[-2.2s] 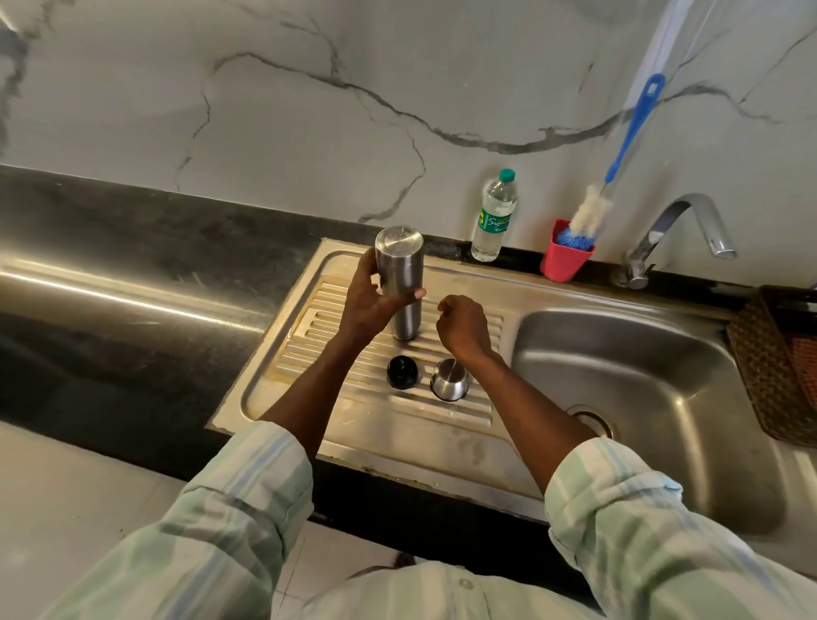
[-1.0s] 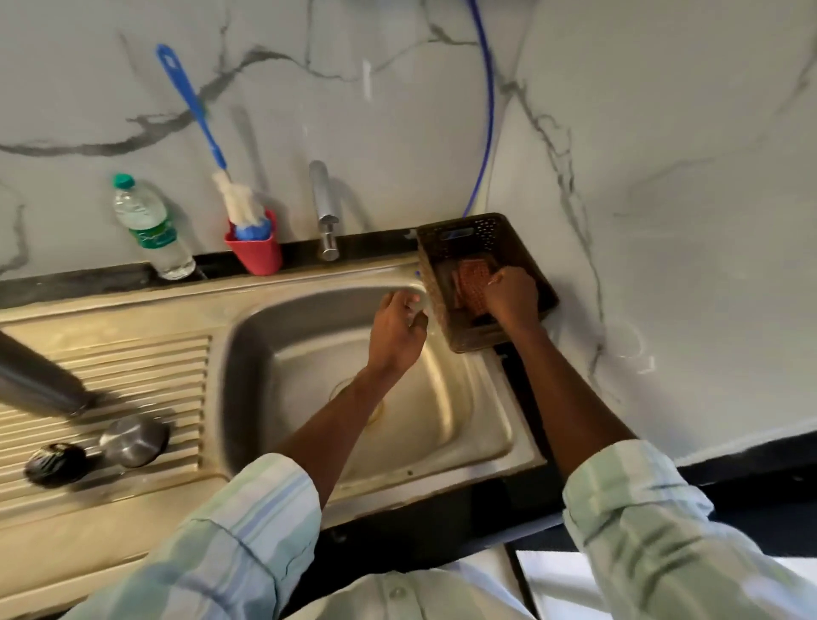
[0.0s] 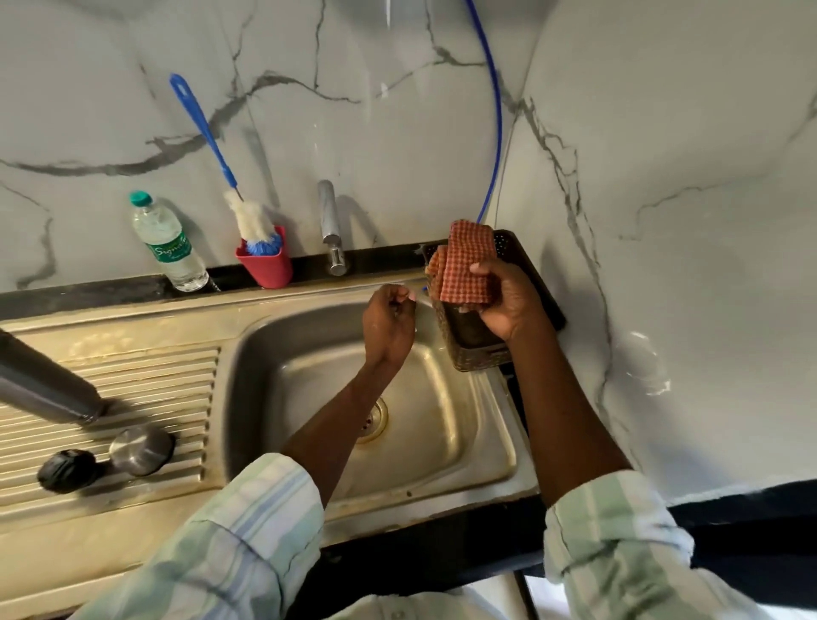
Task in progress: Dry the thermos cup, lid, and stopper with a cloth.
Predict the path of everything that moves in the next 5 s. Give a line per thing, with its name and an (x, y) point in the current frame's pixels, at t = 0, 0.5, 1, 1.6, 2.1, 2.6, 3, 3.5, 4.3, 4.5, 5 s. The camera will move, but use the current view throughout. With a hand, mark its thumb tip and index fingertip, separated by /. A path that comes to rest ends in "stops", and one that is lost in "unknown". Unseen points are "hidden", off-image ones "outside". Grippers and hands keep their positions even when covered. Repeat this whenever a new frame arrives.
stainless steel thermos body: (43, 382) (43, 382) (29, 360) (208, 312) (302, 315) (262, 323) (267, 342) (274, 331) (269, 335) (281, 332) (277, 335)
red checkered cloth: (463, 265) (216, 346) (54, 388) (194, 296) (249, 366) (205, 380) (218, 268) (208, 246) (194, 337) (232, 241) (224, 294)
left hand: (408, 297)/(407, 294) (145, 354)/(145, 352) (31, 371)/outside (141, 280)/(209, 295) (274, 282)/(305, 299) (229, 290)/(268, 306) (230, 300)/(276, 310) (240, 295)/(280, 305) (227, 287)/(275, 306) (244, 293)/(286, 304) (243, 291)/(278, 307)
right hand: (470, 271)/(461, 258) (233, 351)/(234, 330) (104, 372)/(103, 355) (230, 274)/(232, 264) (280, 392)/(259, 341) (232, 401)/(218, 352) (246, 291)/(252, 241) (248, 261)/(243, 213) (237, 349)/(216, 303) (259, 257)/(265, 228) (257, 314)/(244, 258)

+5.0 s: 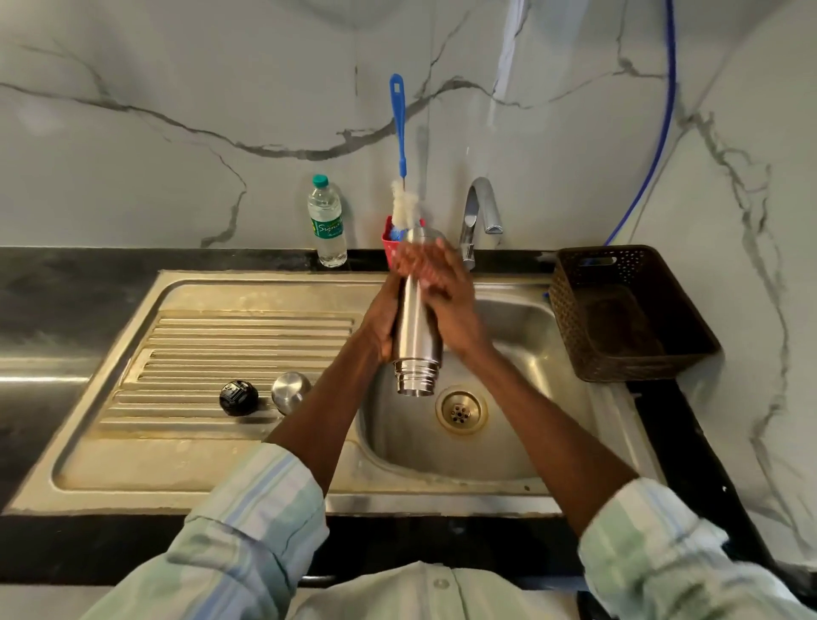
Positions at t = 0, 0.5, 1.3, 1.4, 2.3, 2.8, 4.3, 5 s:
stainless steel thermos body: (417, 314) (409, 305) (436, 322) (437, 317) (421, 323) (410, 309) (419, 307) (385, 286)
red checkered cloth: (424, 262) (409, 323) (448, 229) (445, 228) (424, 295) (411, 329) (417, 257) (435, 322)
left hand: (408, 268)/(433, 287) (395, 264)/(414, 286) (429, 268)/(452, 289) (425, 259)/(447, 279) (421, 268)/(439, 288) (391, 275)/(418, 292) (408, 259)/(424, 267) (358, 257)/(370, 264)
right hand: (422, 289)/(425, 237) (406, 348)/(401, 300) (443, 247)/(443, 227) (439, 250)/(441, 222) (420, 318)/(415, 279) (412, 356)/(411, 309) (416, 275)/(418, 248) (441, 312)/(418, 308)

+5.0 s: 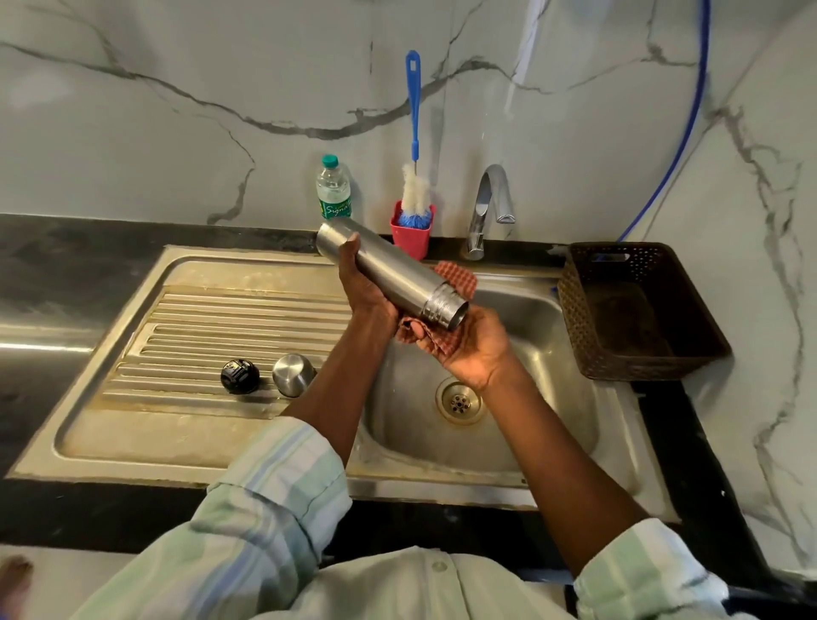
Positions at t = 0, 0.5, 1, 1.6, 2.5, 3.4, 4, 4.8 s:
stainless steel thermos body: (392, 272) (397, 280) (409, 271) (408, 267) (428, 304) (425, 331) (424, 341) (427, 316)
red checkered cloth: (440, 311) (420, 314) (465, 312) (461, 323) (433, 263) (455, 264) (436, 268) (455, 278)
left hand: (366, 240)/(377, 249) (414, 256)/(410, 284) (417, 266)/(414, 257) (426, 258)/(402, 247) (443, 330)/(428, 285) (435, 353)/(425, 299) (445, 353)/(447, 308) (444, 275)/(426, 281)
right hand: (448, 301)/(424, 296) (419, 339)/(412, 299) (467, 296)/(446, 298) (464, 304)/(445, 305) (436, 287)/(432, 258) (454, 272)/(448, 280) (441, 269)/(445, 277) (444, 266)/(428, 284)

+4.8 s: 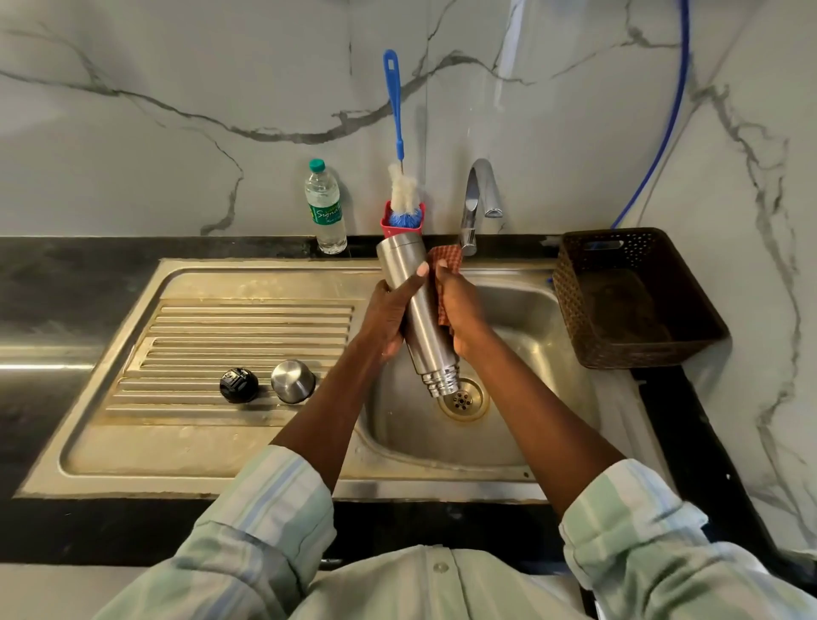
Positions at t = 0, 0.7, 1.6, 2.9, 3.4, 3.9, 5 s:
stainless steel thermos body: (420, 314) (415, 318) (427, 315) (408, 293) (383, 297) (249, 273) (197, 282)
red checkered cloth: (446, 275) (424, 260) (444, 253) (455, 354) (453, 329) (337, 320) (294, 292)
left hand: (433, 272)/(418, 279) (422, 270)/(417, 282) (399, 262)/(419, 267) (404, 254)/(372, 246) (409, 278)/(355, 248) (272, 254)/(220, 225) (132, 258)/(141, 288)
right hand: (434, 264)/(419, 282) (411, 275)/(429, 255) (403, 261)/(417, 263) (448, 308)/(429, 330) (441, 307)/(440, 323) (329, 308)/(326, 311) (277, 292)/(292, 285)

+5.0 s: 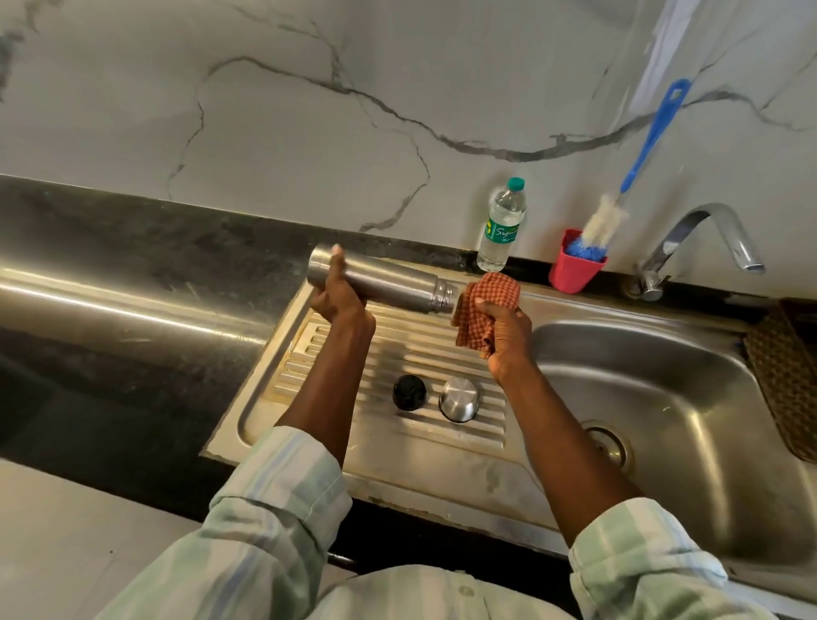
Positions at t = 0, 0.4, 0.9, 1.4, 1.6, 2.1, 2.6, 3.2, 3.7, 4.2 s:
stainless steel thermos body: (386, 281) (412, 271) (394, 290) stops
red checkered cloth: (485, 311) (458, 281) (435, 282) (469, 311) (491, 321) (567, 363) (679, 399) (680, 379) (659, 362) (689, 361)
black thermos stopper: (408, 392) (408, 392) (408, 392) (408, 392) (411, 391) (503, 372) (643, 400) (658, 412) (644, 396) (670, 376)
left hand: (346, 250)/(333, 278) (382, 282)/(403, 306) (392, 307)/(406, 347) (379, 328)/(379, 349) (432, 389)/(406, 361) (505, 349)/(512, 351) (652, 396)/(642, 395) (661, 404)/(680, 409) (652, 385)/(669, 386) (682, 398)/(661, 376)
right hand: (472, 307)/(481, 302) (437, 278)/(446, 270) (415, 287)/(424, 279) (455, 306)/(463, 300) (485, 311)/(483, 310) (560, 361)/(555, 345) (681, 400)/(666, 378) (692, 388)/(672, 373) (671, 369)/(655, 360) (693, 350)/(668, 364)

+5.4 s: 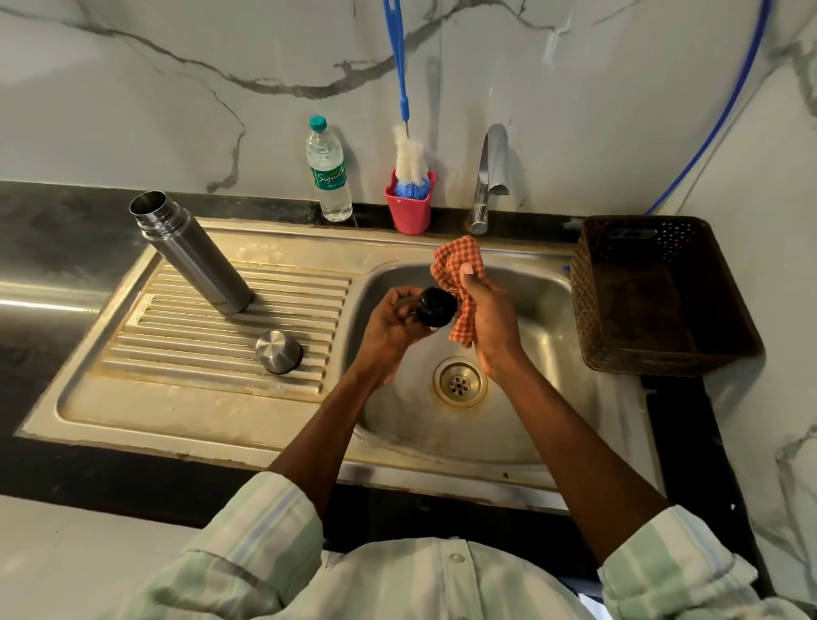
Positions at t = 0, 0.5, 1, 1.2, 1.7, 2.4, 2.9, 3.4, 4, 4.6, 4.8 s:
red checkered cloth: (458, 283) (456, 282) (440, 282) (470, 290) (438, 288) (455, 322) (430, 307) (403, 317) (306, 315) stops
black thermos stopper: (434, 307) (442, 305) (432, 309) (446, 303) (427, 322) (424, 307) (412, 315) (377, 329) (199, 317) (213, 335) (194, 339)
left hand: (436, 331)/(426, 296) (452, 331)/(458, 304) (453, 323)/(440, 297) (443, 303)/(445, 294) (433, 313)/(447, 308) (434, 317)/(424, 295) (403, 304)/(422, 308) (384, 324)/(386, 315) (219, 318)/(189, 311) (229, 343)/(192, 316) (220, 340)/(195, 322)
right hand: (463, 269)/(449, 267) (461, 269)/(448, 273) (438, 288)/(438, 289) (474, 272)/(458, 279) (436, 292)/(442, 281) (448, 300)/(440, 313) (422, 301)/(422, 290) (395, 303)/(389, 312) (311, 295)/(288, 299) (299, 302)/(300, 304) (301, 304)/(302, 307)

